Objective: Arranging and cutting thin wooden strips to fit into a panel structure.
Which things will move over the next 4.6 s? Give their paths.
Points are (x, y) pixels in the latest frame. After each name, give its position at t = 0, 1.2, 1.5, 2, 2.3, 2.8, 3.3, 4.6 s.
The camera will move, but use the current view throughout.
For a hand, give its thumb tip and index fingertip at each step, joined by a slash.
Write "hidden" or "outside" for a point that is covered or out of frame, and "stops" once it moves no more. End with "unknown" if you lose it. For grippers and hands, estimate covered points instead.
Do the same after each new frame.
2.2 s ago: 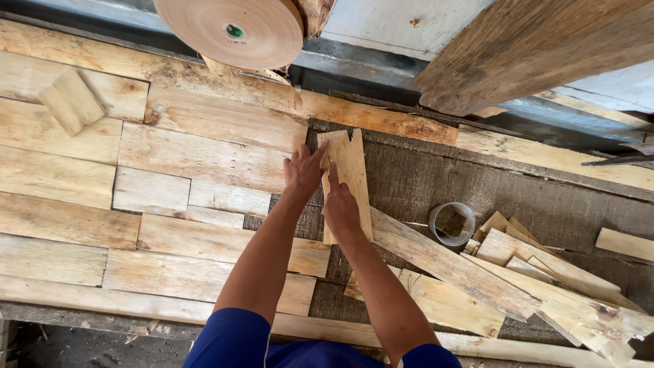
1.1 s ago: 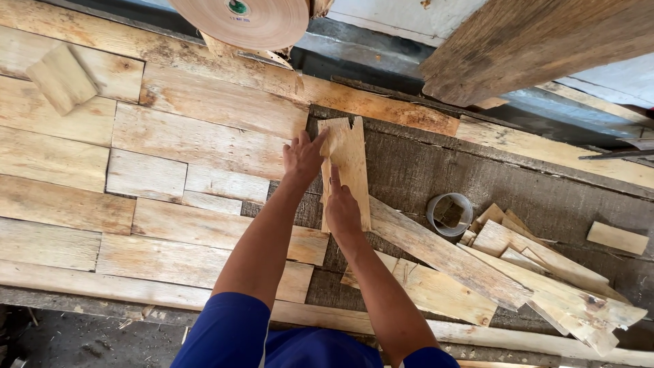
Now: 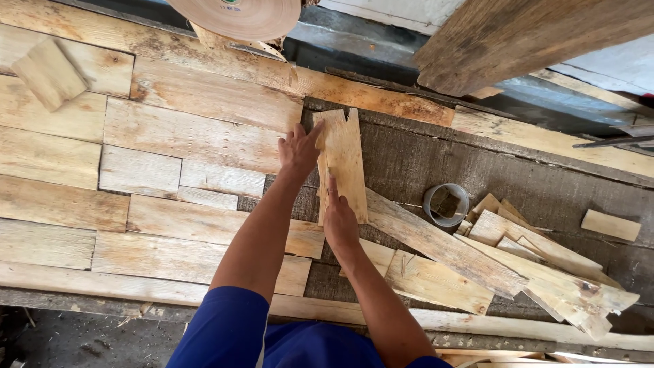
left hand: (319, 152)/(322, 121) (324, 176)/(328, 152) (330, 181)/(328, 151) (330, 179)/(329, 149) (330, 180)/(329, 150) (333, 189)/(329, 149) (331, 191)/(328, 150) (333, 184)/(329, 186)
right hand: (332, 207)/(337, 176) (333, 223)/(337, 191) (332, 226)/(337, 196) (334, 235)/(338, 203) (334, 241)/(339, 209) (336, 247)/(339, 215) (335, 261)/(339, 229) (366, 182)/(373, 181)

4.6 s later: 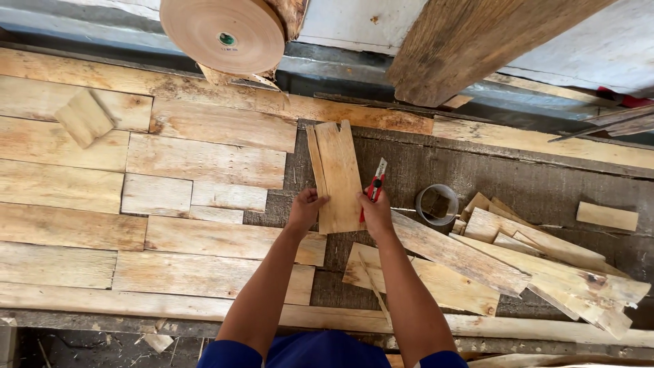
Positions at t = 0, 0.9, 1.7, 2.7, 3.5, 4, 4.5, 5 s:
notched wooden veneer piece: (338, 177) (361, 179) (361, 179) (361, 179) (362, 179) (345, 167) (353, 143) (346, 139)
red utility knife: (375, 187) (397, 191) (380, 172) (398, 159) (386, 173) (403, 172) (406, 172) (401, 164)
long narrow wooden strip: (316, 167) (308, 177) (334, 131) hidden hidden hidden hidden hidden
left hand: (328, 196)/(325, 199) (314, 194)/(315, 194) (334, 165)/(333, 160) (336, 173)/(332, 171) (350, 176)/(347, 169) (335, 157)/(342, 152) (345, 160)/(347, 141) (336, 172)/(339, 150)
right hand: (358, 192)/(365, 191) (379, 199)/(382, 198) (369, 165)/(368, 168) (390, 154)/(387, 157) (375, 173)/(378, 169) (401, 165)/(398, 163) (397, 166)/(396, 166) (393, 158)/(391, 158)

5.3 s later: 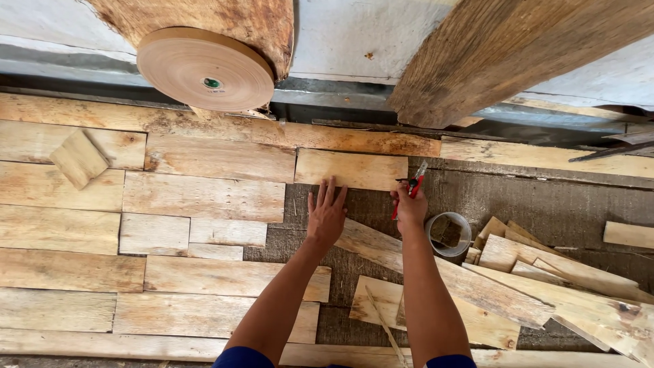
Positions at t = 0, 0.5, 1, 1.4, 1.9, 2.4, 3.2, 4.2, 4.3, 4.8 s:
notched wooden veneer piece: (352, 170) (354, 170) (350, 192) (329, 221) (313, 191) (310, 187) stops
red utility knife: (413, 188) (415, 189) (413, 221) (410, 211) (381, 194) (380, 194) (365, 194) (364, 196) (363, 196) (363, 202)
left hand: (344, 209)/(344, 184) (345, 208)/(346, 185) (335, 191)/(333, 192) (341, 196)/(349, 195) (338, 185)/(338, 173) (336, 207)/(354, 186) stops
right hand: (401, 185)/(402, 183) (402, 186)/(405, 181) (407, 218)/(405, 216) (402, 208)/(398, 203) (366, 193)/(367, 192) (375, 202)/(381, 190) (362, 207)/(372, 181) (364, 209)/(371, 181) (363, 213)/(370, 183) (362, 217)/(371, 189)

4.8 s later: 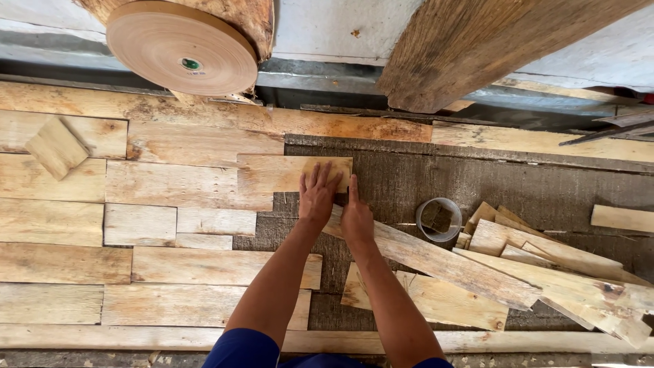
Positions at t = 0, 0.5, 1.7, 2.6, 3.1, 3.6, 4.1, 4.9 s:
right hand: (349, 204)/(358, 176) (349, 210)/(357, 180) (353, 223)/(366, 197) (348, 192)/(358, 166) (348, 192)/(359, 165) (349, 207)/(357, 177) (345, 241)/(359, 214) (349, 193)/(360, 166)

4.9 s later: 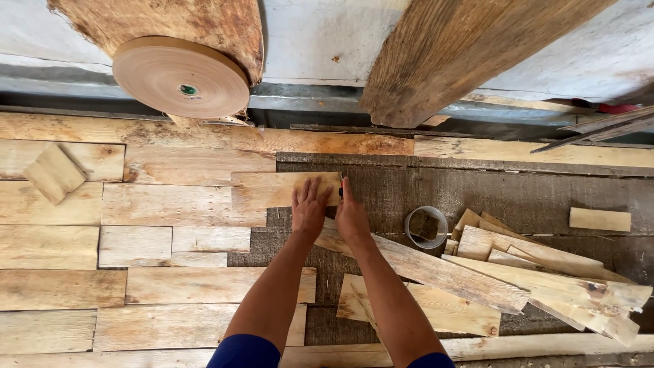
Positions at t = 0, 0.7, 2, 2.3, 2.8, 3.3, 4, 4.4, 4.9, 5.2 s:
notched wooden veneer piece: (286, 189) (287, 190) (286, 196) (283, 196) (280, 204) (279, 211) (300, 207) (319, 189) (333, 176) (333, 173)
red utility knife: (341, 191) hidden (381, 210) stops
small wood sliver: hidden hidden (341, 194) (338, 194) (338, 203) (341, 163) hidden hidden hidden hidden
left hand: (312, 208)/(331, 186) (313, 208)/(331, 186) (320, 215)/(314, 180) (318, 214)/(313, 181) (317, 214)/(306, 181) (317, 210)/(298, 181) (299, 186)/(299, 191) (299, 187)/(302, 185) (307, 205)/(293, 191) (310, 209)/(295, 188)
right hand: (340, 202)/(349, 176) (340, 220)/(347, 191) (347, 196)/(352, 187) (336, 195)/(346, 184) (341, 212)/(347, 208) (338, 170)/(337, 174) (350, 187)/(344, 184) (322, 218)/(337, 184) (342, 196)/(340, 163) (341, 196)/(338, 163)

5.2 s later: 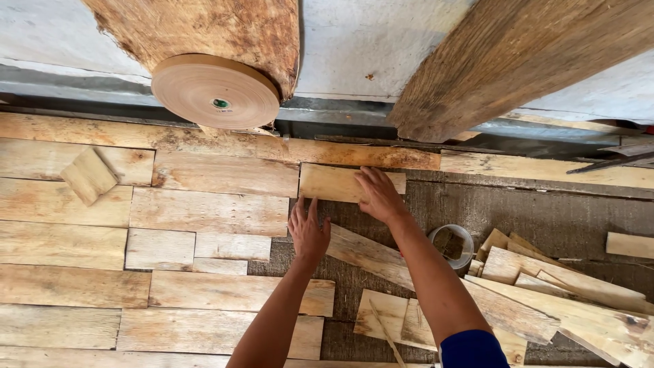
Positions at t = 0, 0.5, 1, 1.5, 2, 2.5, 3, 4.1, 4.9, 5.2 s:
red utility knife: (399, 224) (399, 224) (399, 224) (399, 224) (399, 224) (404, 227) (412, 222) (410, 186) (414, 190) (411, 199)
left hand: (327, 218)/(313, 196) (327, 221)/(312, 197) (321, 214)/(314, 195) (321, 216)/(315, 195) (334, 214)/(330, 194) (369, 216)/(371, 192) (368, 213)/(371, 190) (367, 211)/(371, 188) (368, 210)/(370, 186) (370, 200)/(364, 193)
right hand: (359, 207)/(357, 173) (358, 204)/(356, 174) (388, 194)/(399, 179) (388, 197)/(398, 181) (401, 211)/(410, 197) (395, 237)/(408, 223) (401, 234)/(416, 220) (397, 190)/(404, 190) (398, 191)/(405, 188) (403, 203)/(404, 203)

